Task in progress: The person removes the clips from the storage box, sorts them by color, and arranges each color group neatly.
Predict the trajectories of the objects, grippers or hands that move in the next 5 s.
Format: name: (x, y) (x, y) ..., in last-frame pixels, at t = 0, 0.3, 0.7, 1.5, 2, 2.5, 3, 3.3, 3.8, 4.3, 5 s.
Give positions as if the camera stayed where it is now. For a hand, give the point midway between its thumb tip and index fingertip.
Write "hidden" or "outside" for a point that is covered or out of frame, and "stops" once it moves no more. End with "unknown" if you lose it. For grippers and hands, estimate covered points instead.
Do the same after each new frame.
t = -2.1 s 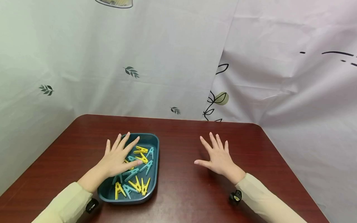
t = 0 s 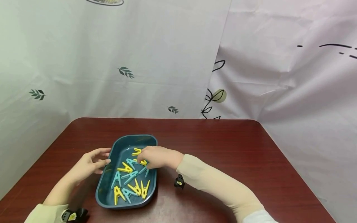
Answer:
teal clothespin: (145, 171) (144, 171) (144, 171) (140, 173) (137, 173) (136, 162) (150, 144) (163, 137) (169, 146) (169, 152) (168, 153)
right hand: (138, 169) (138, 169) (142, 164) (140, 171) (134, 176) (130, 166) (145, 142) (160, 135) (166, 144) (166, 151) (153, 141)

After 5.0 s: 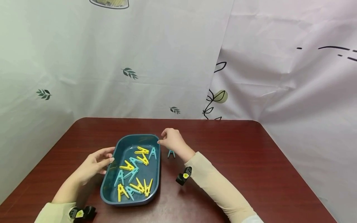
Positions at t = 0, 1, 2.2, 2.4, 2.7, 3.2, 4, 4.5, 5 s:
teal clothespin: (153, 153) hidden hidden (144, 149) (144, 147) (153, 139) (175, 139) (182, 144) (182, 149)
right hand: (156, 140) (142, 154) (141, 154) (138, 152) (137, 146) (147, 136) (172, 137) (180, 143) (180, 149)

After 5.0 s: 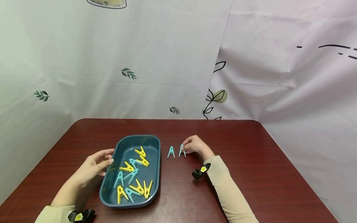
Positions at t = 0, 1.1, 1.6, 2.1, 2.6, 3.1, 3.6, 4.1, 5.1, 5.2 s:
yellow clothespin: (147, 190) (147, 190) (147, 190) (147, 190) (147, 194) (149, 193) (146, 191) (137, 168) (170, 166) (170, 170)
right hand: (180, 149) (153, 153) (135, 178) (143, 187) (141, 186) (142, 188) (141, 185) (134, 173) (167, 166) (167, 169)

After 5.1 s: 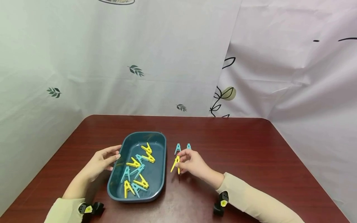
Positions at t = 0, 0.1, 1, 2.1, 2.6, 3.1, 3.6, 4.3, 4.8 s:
yellow clothespin: (176, 164) (177, 167) (178, 173) (173, 171) stops
yellow clothespin: (142, 182) (142, 182) (142, 182) (142, 182) (139, 180) (141, 180) (140, 179) (144, 165) (164, 158)
right hand: (173, 163) (174, 166) (176, 169) (140, 173) (141, 184) (144, 185) (142, 182) (142, 164) (161, 153)

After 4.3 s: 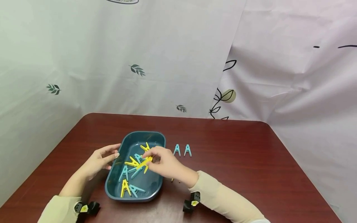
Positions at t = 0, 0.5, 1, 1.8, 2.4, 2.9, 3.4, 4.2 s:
yellow clothespin: (145, 164) (165, 158) (182, 160) (188, 172) stops
right hand: (141, 164) (161, 153) (179, 158) (186, 170) (185, 162) (151, 163) (129, 182) (134, 192)

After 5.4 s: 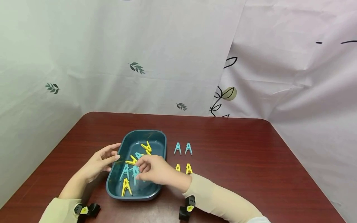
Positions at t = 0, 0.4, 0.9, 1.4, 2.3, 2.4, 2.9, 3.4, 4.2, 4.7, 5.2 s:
teal clothespin: (136, 173) (152, 166) (177, 162) (190, 160) (199, 149) stops
right hand: (132, 176) (149, 167) (174, 162) (188, 160) (197, 148) (197, 148) (197, 146) (186, 141) (137, 165) (136, 172) (139, 175)

